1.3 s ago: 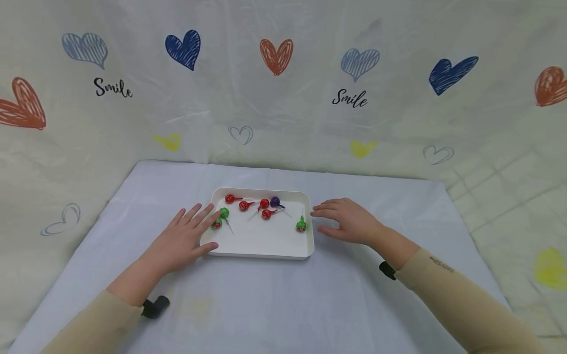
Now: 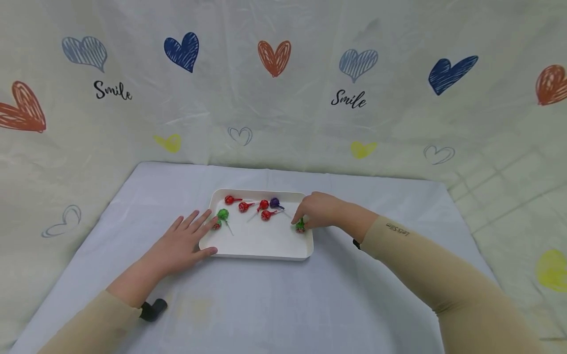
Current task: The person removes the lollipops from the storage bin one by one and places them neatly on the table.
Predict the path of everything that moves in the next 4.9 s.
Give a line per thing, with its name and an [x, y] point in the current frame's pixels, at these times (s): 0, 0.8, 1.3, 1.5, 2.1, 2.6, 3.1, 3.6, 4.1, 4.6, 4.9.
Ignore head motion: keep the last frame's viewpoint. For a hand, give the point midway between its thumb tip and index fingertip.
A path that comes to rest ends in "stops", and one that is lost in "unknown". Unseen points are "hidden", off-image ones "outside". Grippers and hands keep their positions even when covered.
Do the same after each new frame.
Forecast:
green lollipop: [300, 226] [298, 223] [305, 210] [316, 215] [332, 230] [330, 233] stops
right hand: [306, 228] [303, 227] [312, 215] [324, 219] [340, 234] [337, 235] [339, 229] [338, 233] [337, 235] stops

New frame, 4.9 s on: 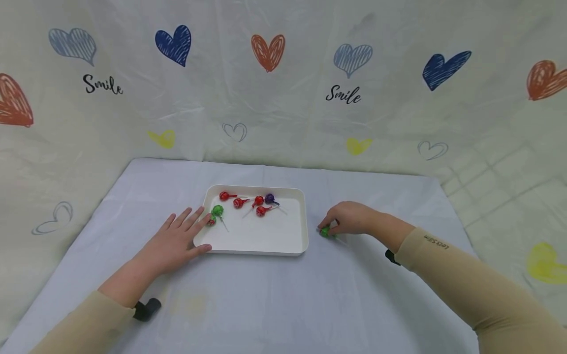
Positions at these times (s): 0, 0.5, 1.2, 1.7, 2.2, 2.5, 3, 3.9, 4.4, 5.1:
right hand: [332, 234] [332, 234] [330, 230] [330, 227] [329, 230] [327, 230] [326, 220] [293, 206] [278, 211] [265, 215]

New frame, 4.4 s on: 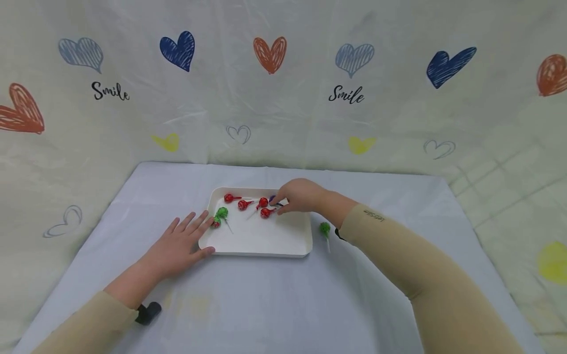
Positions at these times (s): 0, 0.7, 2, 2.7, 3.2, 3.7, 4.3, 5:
red lollipop: [266, 212] [264, 212] [272, 224] [274, 224] [276, 217] [287, 208] [328, 213] [337, 228]
right hand: [282, 212] [269, 217] [278, 223] [278, 228] [281, 222] [292, 211] [333, 215] [342, 228]

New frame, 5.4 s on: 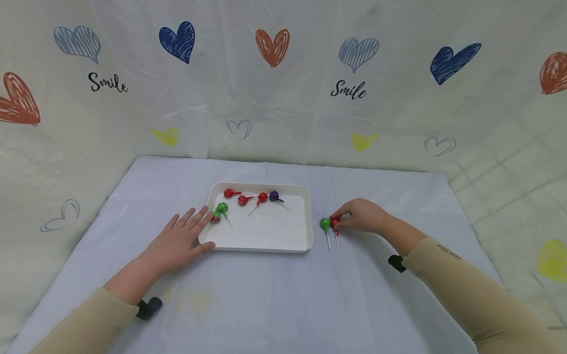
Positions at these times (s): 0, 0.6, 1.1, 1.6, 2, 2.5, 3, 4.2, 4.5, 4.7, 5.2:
purple lollipop: [274, 197] [274, 197] [274, 197] [274, 197] [274, 197] [274, 197] [274, 197] [280, 208] stops
right hand: [340, 225] [342, 223] [344, 217] [336, 208] [315, 200] [293, 198] [284, 197] [287, 209] stops

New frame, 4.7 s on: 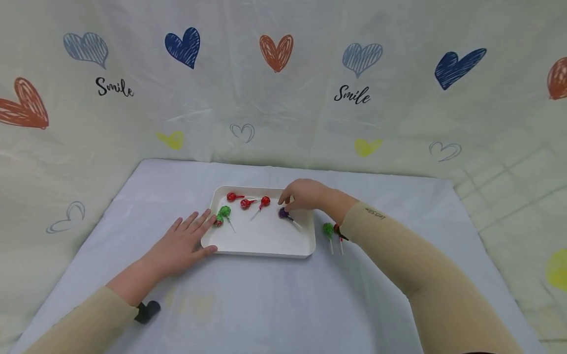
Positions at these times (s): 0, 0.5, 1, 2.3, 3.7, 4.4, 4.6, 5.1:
purple lollipop: [283, 213] [283, 214] [283, 215] [310, 203] [349, 229] stops
right hand: [289, 210] [289, 215] [289, 217] [317, 206] [357, 230] [357, 228] [357, 228] [358, 233]

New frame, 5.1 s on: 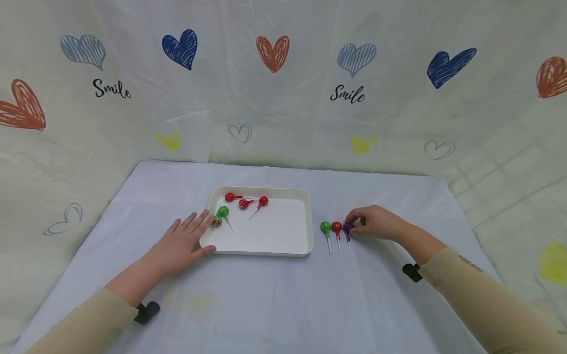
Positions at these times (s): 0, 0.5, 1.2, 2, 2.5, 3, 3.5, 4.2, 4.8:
right hand: [356, 230] [354, 229] [354, 227] [355, 227] [354, 218] [335, 210] [303, 203] [278, 201] [270, 202]

